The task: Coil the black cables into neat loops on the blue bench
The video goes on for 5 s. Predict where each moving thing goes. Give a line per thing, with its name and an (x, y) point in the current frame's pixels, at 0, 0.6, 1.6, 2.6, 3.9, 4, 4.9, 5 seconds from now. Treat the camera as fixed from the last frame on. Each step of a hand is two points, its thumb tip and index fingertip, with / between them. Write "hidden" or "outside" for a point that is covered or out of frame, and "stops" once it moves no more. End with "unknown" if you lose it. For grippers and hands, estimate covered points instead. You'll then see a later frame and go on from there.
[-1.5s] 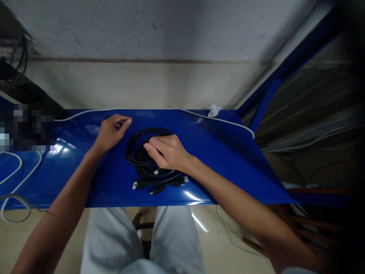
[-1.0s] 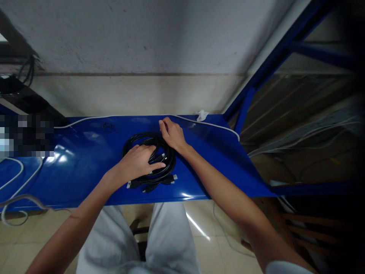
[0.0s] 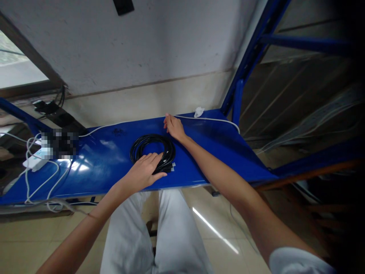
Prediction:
bundle of coiled black cables: (152, 154) (156, 153) (164, 148) (165, 144) (171, 142) stops
left hand: (167, 174)/(165, 155) (151, 147)/(143, 132) (131, 120)/(133, 123) (128, 130)/(126, 128) (111, 119)/(119, 122) (110, 120)/(119, 122) (113, 121)/(123, 126) (116, 121)/(125, 126)
right hand: (166, 113)/(164, 124) (155, 141)/(151, 136) (169, 136)/(170, 135) (166, 132)/(167, 122) (184, 108)/(184, 118) (184, 107)/(185, 118) (169, 120)/(172, 122) (161, 150)/(163, 134)

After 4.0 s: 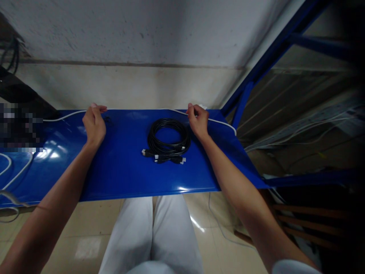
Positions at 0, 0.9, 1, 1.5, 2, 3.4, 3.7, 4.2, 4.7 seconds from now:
bundle of coiled black cables: (169, 139) (169, 139) (169, 139) (177, 134) (186, 134) stops
left hand: (93, 104)/(105, 108) (98, 106)/(111, 113) (102, 107)/(114, 115) (104, 108)/(115, 116) (104, 108)/(114, 116) (99, 116)/(109, 117) (120, 181)/(118, 179) (133, 190)/(133, 186) (111, 178)/(112, 175)
right hand: (190, 102)/(186, 115) (174, 116)/(174, 118) (161, 151)/(162, 132) (173, 156)/(179, 143) (186, 146)/(188, 140) (122, 172)/(124, 169) (132, 176)/(130, 173) (133, 173)/(132, 170) (139, 173)/(128, 170)

